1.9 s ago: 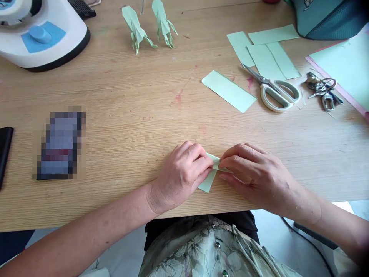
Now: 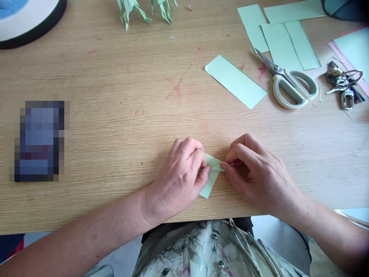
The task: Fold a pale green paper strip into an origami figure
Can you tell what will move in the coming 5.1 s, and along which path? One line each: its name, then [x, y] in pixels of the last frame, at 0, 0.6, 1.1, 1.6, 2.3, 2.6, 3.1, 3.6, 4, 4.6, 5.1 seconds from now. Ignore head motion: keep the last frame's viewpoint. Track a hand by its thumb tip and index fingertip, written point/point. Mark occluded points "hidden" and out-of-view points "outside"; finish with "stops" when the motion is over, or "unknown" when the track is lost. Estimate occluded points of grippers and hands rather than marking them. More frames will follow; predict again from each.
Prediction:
partly folded pale green paper strip: [210, 174] [211, 174] [206, 176] [207, 174] [208, 173] [207, 173] [206, 173] [205, 172] [206, 173] [208, 172] [199, 174]
left hand: [205, 163]/[205, 170] [205, 164]/[205, 170] [197, 169]/[212, 167] [195, 183]/[215, 172] [198, 185]/[212, 169] [197, 184]/[211, 168] [191, 183]/[212, 168] [209, 201]/[215, 168] [211, 218]/[216, 167] [212, 169]/[218, 153] [209, 172]/[207, 157]
right hand: [227, 162]/[232, 168] [226, 161]/[230, 167] [224, 161]/[230, 165] [230, 161]/[228, 164] [225, 191]/[216, 169] [225, 191]/[216, 169] [228, 197]/[223, 171] [226, 193]/[223, 163] [224, 198]/[221, 168] [245, 192]/[242, 164] [249, 178]/[241, 158]

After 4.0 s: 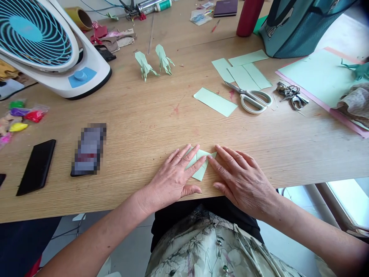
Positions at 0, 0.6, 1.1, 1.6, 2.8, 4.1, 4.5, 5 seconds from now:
partly folded pale green paper strip: [199, 163] [200, 161] [194, 165] [191, 134] [194, 150] [195, 152] [193, 146] [197, 152]
left hand: [205, 196]/[206, 159] [202, 158]/[206, 148] [201, 162]/[199, 151] [198, 126]/[191, 128] [198, 130]/[188, 139] [196, 129]/[187, 137] [187, 124]/[195, 125] [197, 136]/[197, 131]
right hand: [215, 182]/[210, 159] [228, 172]/[223, 152] [229, 162]/[221, 148] [192, 133]/[202, 138] [189, 146]/[195, 148] [186, 144]/[194, 147] [191, 136]/[198, 145] [196, 142]/[194, 144]

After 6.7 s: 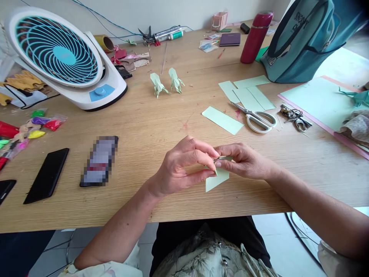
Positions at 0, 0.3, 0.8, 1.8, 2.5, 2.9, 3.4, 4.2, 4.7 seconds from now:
partly folded pale green paper strip: [217, 175] [220, 176] [220, 180] [218, 178] [226, 179] stops
left hand: [217, 175]/[216, 173] [224, 177]/[218, 171] [225, 179]/[220, 176] [224, 185]/[215, 179] [218, 172]/[213, 168] [219, 169]/[217, 166] [220, 171]/[216, 170] stops
right hand: [214, 168]/[206, 169] [217, 167]/[209, 169] [217, 170]/[212, 173] [215, 173]/[211, 173] [214, 162]/[212, 166] [219, 160]/[212, 164] [218, 161]/[213, 166] stops

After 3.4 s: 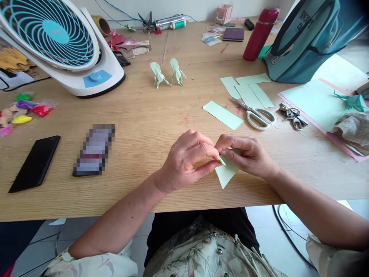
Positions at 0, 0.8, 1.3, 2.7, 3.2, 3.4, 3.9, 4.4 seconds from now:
partly folded pale green paper strip: [226, 168] [226, 169] [225, 169] [224, 170] [220, 166] [220, 166] [221, 156] [220, 151]
left hand: [222, 162]/[219, 161] [222, 163]/[219, 160] [222, 163]/[219, 160] [225, 170]/[220, 170] [221, 163]/[216, 163] [219, 165]/[216, 163] [215, 157]/[214, 154] [219, 150]/[209, 151]
right hand: [220, 153]/[215, 158] [219, 153]/[214, 158] [219, 153]/[215, 159] [216, 155]/[217, 162] [216, 158]/[215, 158] [216, 160]/[215, 159] [218, 147]/[219, 150] [215, 145]/[217, 148]

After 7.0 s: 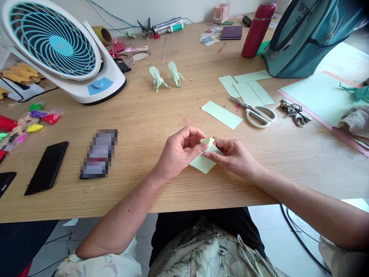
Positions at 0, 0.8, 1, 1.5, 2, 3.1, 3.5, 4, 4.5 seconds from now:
partly folded pale green paper strip: [205, 158] [208, 154] [208, 155] [209, 159] [208, 157] [208, 164] [207, 165] [205, 167] [208, 157]
left hand: [210, 146]/[204, 142] [210, 151]/[204, 153] [211, 152]/[205, 153] [216, 159]/[210, 160] [216, 160]/[209, 161] [213, 151]/[208, 156] [213, 150]/[204, 158] [210, 146]/[203, 158] [211, 146]/[200, 154]
right hand: [202, 156]/[214, 158] [205, 154]/[221, 161] [204, 156]/[222, 162] [212, 155]/[210, 159] [211, 157]/[211, 160] [206, 159]/[218, 163] [203, 160]/[214, 165] [201, 163]/[212, 167] [202, 153]/[210, 157]

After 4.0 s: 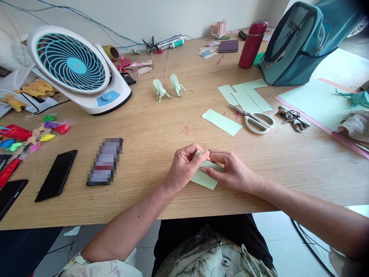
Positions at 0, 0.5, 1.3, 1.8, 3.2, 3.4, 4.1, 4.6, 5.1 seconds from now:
partly folded pale green paper strip: [206, 173] [209, 164] [207, 164] [206, 160] [204, 169] [204, 169] [205, 153] [204, 149] [203, 148]
left hand: [211, 153]/[204, 164] [211, 153]/[201, 160] [202, 146]/[197, 159] [203, 147]/[193, 158] [209, 150]/[203, 158] [203, 144]/[206, 158] [202, 145]/[195, 153] [206, 150]/[204, 150] [205, 148]/[203, 148]
right hand: [202, 169]/[213, 173] [203, 159]/[212, 163] [204, 162]/[208, 164] [203, 163]/[209, 164] [203, 170]/[208, 172] [203, 170]/[210, 173] [204, 158]/[207, 162] [207, 155]/[203, 154] [208, 154]/[209, 158]

